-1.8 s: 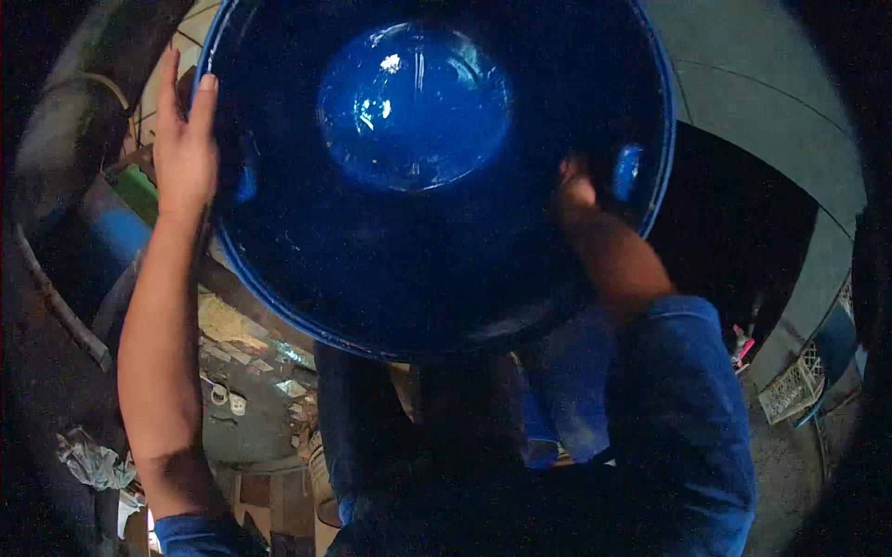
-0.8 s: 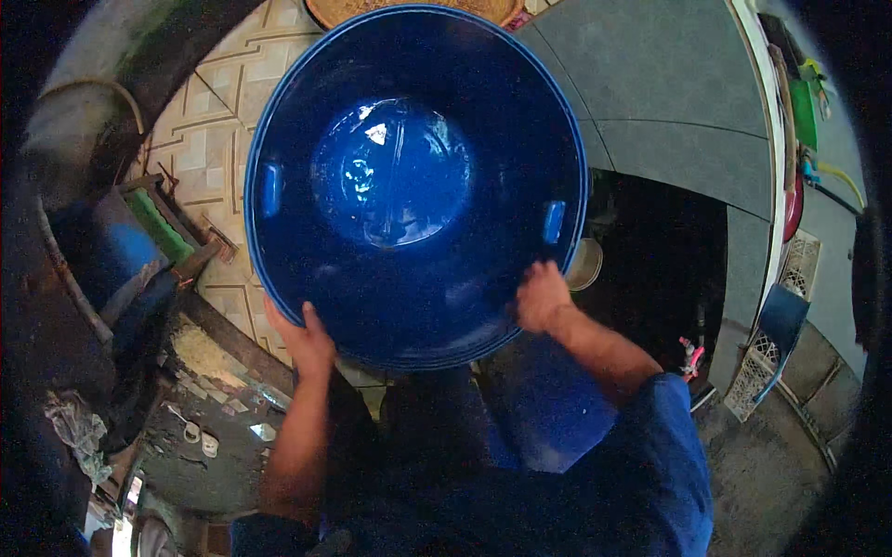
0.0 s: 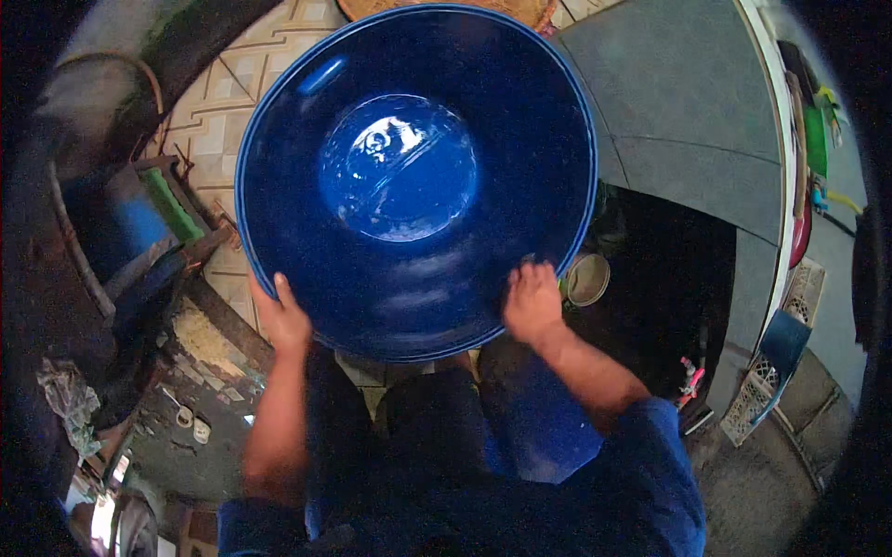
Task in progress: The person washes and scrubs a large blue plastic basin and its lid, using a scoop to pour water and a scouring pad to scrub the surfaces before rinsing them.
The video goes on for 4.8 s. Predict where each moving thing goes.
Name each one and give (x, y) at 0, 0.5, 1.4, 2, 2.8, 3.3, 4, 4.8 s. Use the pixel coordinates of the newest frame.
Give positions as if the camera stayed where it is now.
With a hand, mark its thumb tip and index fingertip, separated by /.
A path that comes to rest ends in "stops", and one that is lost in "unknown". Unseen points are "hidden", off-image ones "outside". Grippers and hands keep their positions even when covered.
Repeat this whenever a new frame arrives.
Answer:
large blue plastic basin: (415, 184) (400, 190) (378, 218) (378, 229) (369, 221) (366, 227) (367, 208) (418, 195)
left hand: (277, 275)/(254, 260) (255, 143)/(230, 122) (213, 195)/(196, 180) (200, 237)/(180, 226) (194, 235)/(176, 224) (192, 234)/(172, 224) (179, 223)/(159, 210) (258, 137)/(242, 104)
right hand: (512, 286)/(516, 274) (468, 301)/(468, 286) (377, 251)/(384, 251) (453, 228)/(470, 218) (326, 191)/(327, 167) (319, 172)/(325, 149) (461, 216)/(473, 203) (454, 337)/(455, 336)

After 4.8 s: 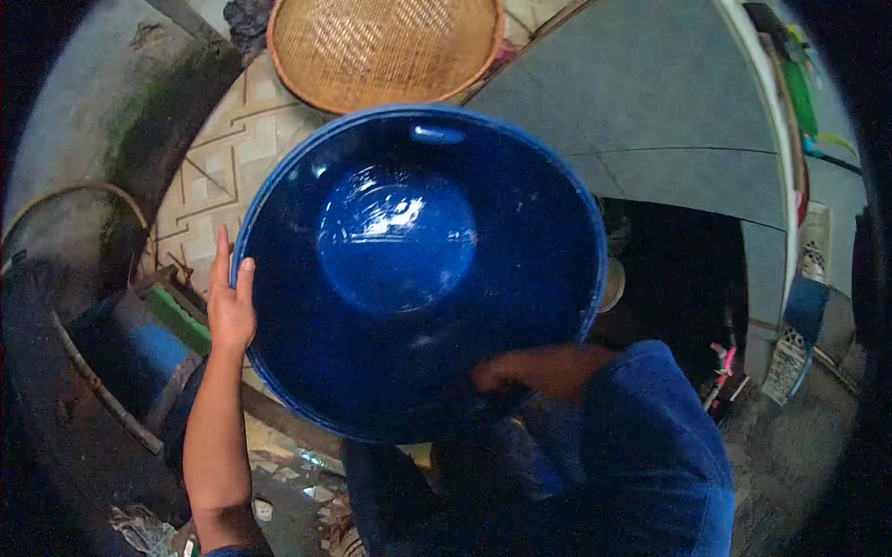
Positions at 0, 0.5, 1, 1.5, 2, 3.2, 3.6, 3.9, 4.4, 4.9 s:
blue plastic water scoop: (804, 306) (804, 306) (804, 306) (804, 306) (804, 306) (639, 464) (607, 442) (628, 443) (662, 455) (480, 346)
steel wool scouring pad: hidden hidden (614, 290) (393, 397) (363, 432) (429, 419) (419, 438) (400, 444) (393, 435) (328, 459)
left hand: (248, 259)/(221, 226) (249, 256)/(216, 231) (274, 250)/(233, 222) (364, 391)/(410, 377) (350, 402)/(379, 383) (456, 385)/(459, 377) (436, 410)/(440, 394) (407, 419)/(408, 399) (394, 409)/(399, 394) (299, 439)/(311, 417)
right hand: (487, 381)/(488, 379) (581, 282)/(575, 263) (584, 311)/(600, 287) (392, 434)/(403, 396) (792, 367)/(803, 374) (616, 475)/(618, 476) (594, 449)/(591, 449) (620, 462)/(615, 460) (655, 502)/(652, 488) (537, 358)/(531, 367)

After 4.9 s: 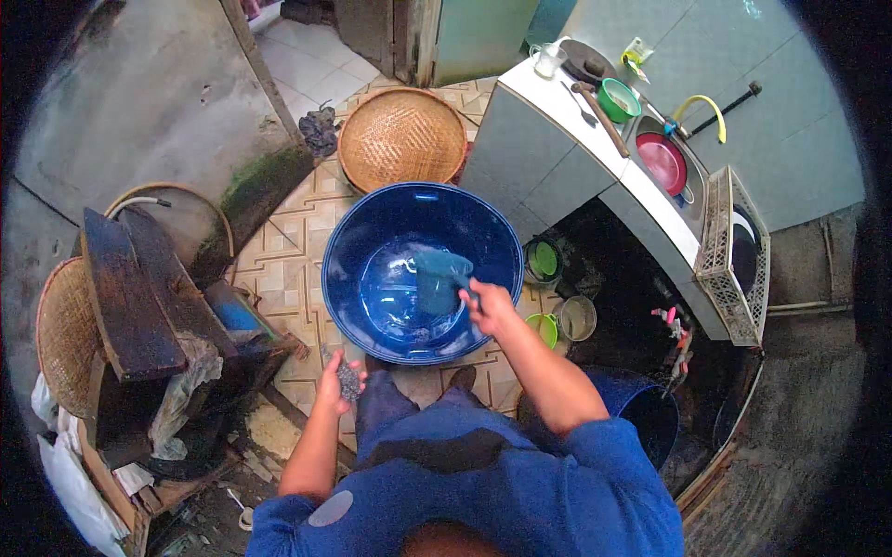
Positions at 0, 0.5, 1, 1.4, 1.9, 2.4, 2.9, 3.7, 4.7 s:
blue plastic water scoop: (442, 281) (500, 282) (489, 311) (512, 225) (662, 429) (604, 426) (651, 420) (392, 267) (446, 304)
steel wool scouring pad: (348, 380) (343, 383) (399, 328) (426, 259) (414, 248) (380, 270) (379, 271) (302, 299) hidden
left hand: (334, 350)/(344, 350) (328, 356)/(337, 359) (405, 311)/(402, 307) (454, 222)/(452, 237) (418, 247)/(414, 256) (380, 279)/(378, 287) (380, 290)/(369, 282) (309, 312)/(297, 301) (434, 352)/(428, 339)
right hand: (470, 281)/(468, 287) (517, 294)/(509, 297) (503, 361)/(510, 355) (521, 328)/(525, 319) (631, 449)/(635, 451) (599, 434)/(595, 436) (638, 459)/(634, 455) (414, 294)/(416, 294) (490, 360)/(487, 349)

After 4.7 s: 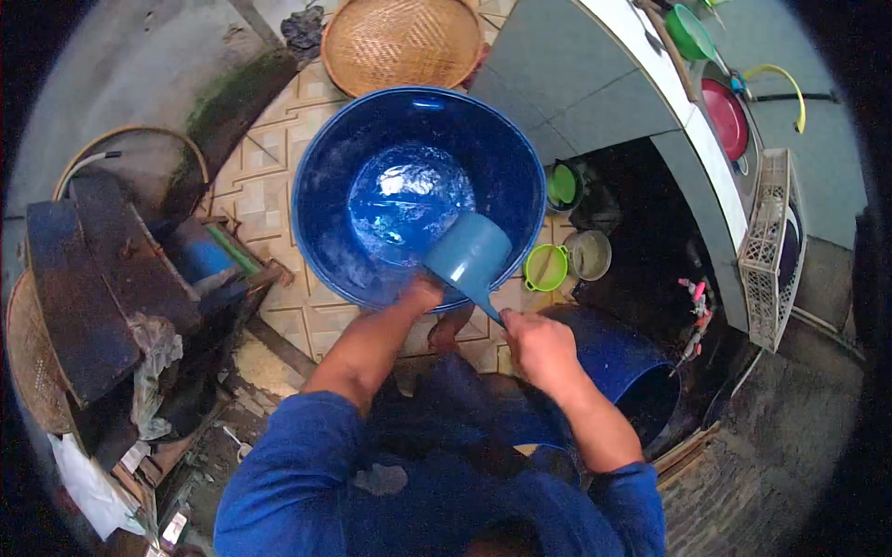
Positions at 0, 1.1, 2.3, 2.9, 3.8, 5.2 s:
blue plastic water scoop: (468, 256) (610, 425) (506, 240) (455, 272) (691, 301) (763, 239)
steel wool scouring pad: hidden (415, 245) (377, 224) (425, 288) (587, 204) (720, 160)
left hand: (446, 292)/(442, 275) (412, 266)/(409, 252) (376, 238)/(365, 231) (429, 302)/(423, 291) (585, 213)/(567, 197) (346, 251)/(333, 261)
right hand: (511, 335)/(510, 321) (592, 429)/(596, 433) (553, 319)/(552, 308) (512, 324)/(514, 312) (639, 381)/(652, 368) (755, 282)/(746, 274)

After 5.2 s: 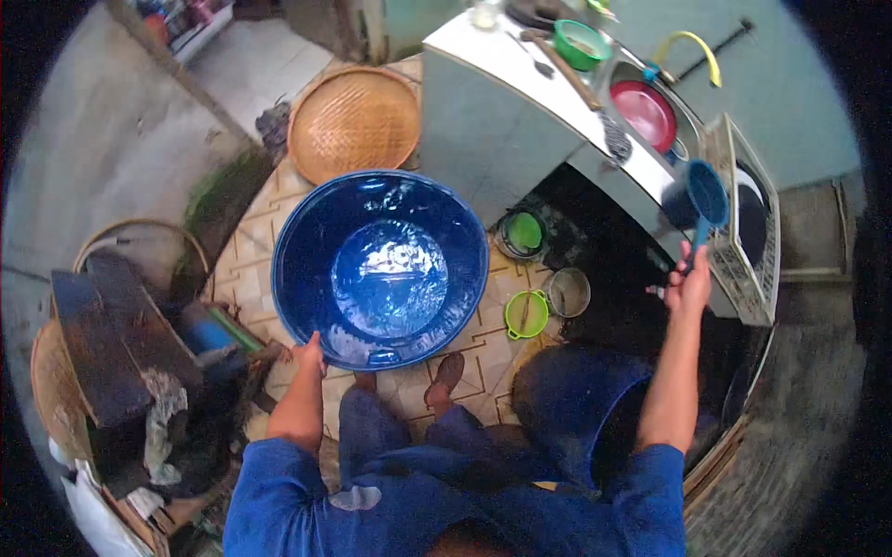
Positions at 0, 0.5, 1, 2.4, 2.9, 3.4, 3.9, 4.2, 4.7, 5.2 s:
large blue plastic basin: (381, 270) (386, 270) (383, 261) (384, 284) (361, 282) (394, 274) (408, 268) (414, 262) (420, 263) (404, 258)
blue plastic water scoop: (695, 199) (698, 196) (698, 196) (698, 196) (698, 196) (698, 196) (698, 196) (698, 196) (713, 203) (664, 415)
left hand: (317, 329)/(310, 340) (322, 344)/(320, 342) (339, 268)/(327, 283) (266, 280)/(273, 286) (286, 283)/(266, 266) (401, 323)/(381, 274) (416, 342)/(406, 302) (418, 352)/(411, 312) (417, 347)/(414, 306) (397, 345)/(398, 298)
right hand: (705, 246)/(695, 243) (699, 279)/(680, 276) (428, 335)/(444, 305) (492, 287)/(480, 296) (477, 287)/(476, 296) (446, 334)/(463, 320) (497, 305)/(476, 303) (526, 301)/(527, 300) (705, 221)/(722, 230) (624, 435)/(627, 437)

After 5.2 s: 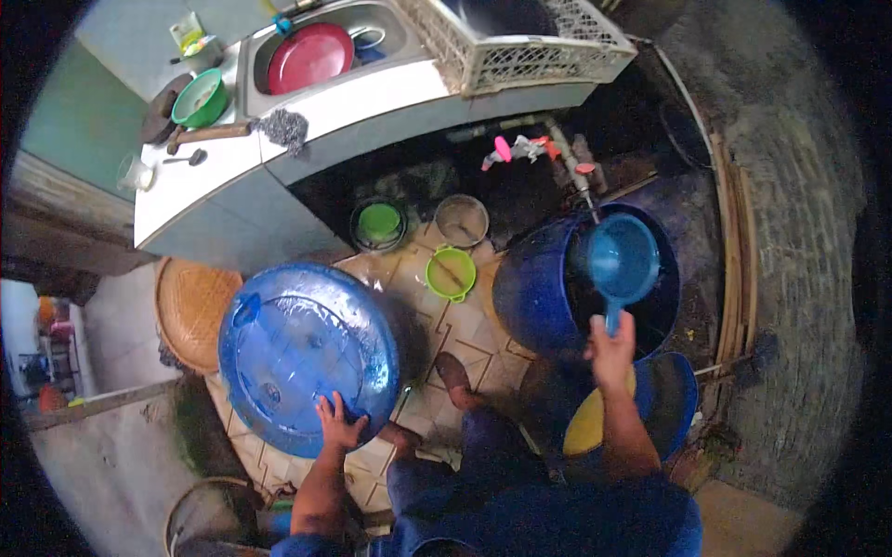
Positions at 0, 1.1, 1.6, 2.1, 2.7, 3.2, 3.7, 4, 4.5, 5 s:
blue plastic water scoop: (620, 260) (572, 271) (343, 329) (347, 230) (367, 78) (331, 93) stops
steel wool scouring pad: (284, 130) (284, 130) (284, 130) (284, 130) (284, 130) (284, 130) (285, 134) (340, 334) (270, 286) (228, 315)
left hand: (370, 420)/(336, 390) (369, 381)/(340, 365) (341, 353)/(315, 338) (341, 354)/(313, 339) unknown
right hand: (599, 318)/(608, 313) (618, 329)/(615, 312) (408, 356)/(406, 341) (447, 276)/(439, 263) (446, 83)/(430, 85) (380, 156)/(375, 143) (306, 143)/(296, 133) (357, 339)/(347, 324) (282, 307)/(272, 287) (241, 332)/(231, 319)

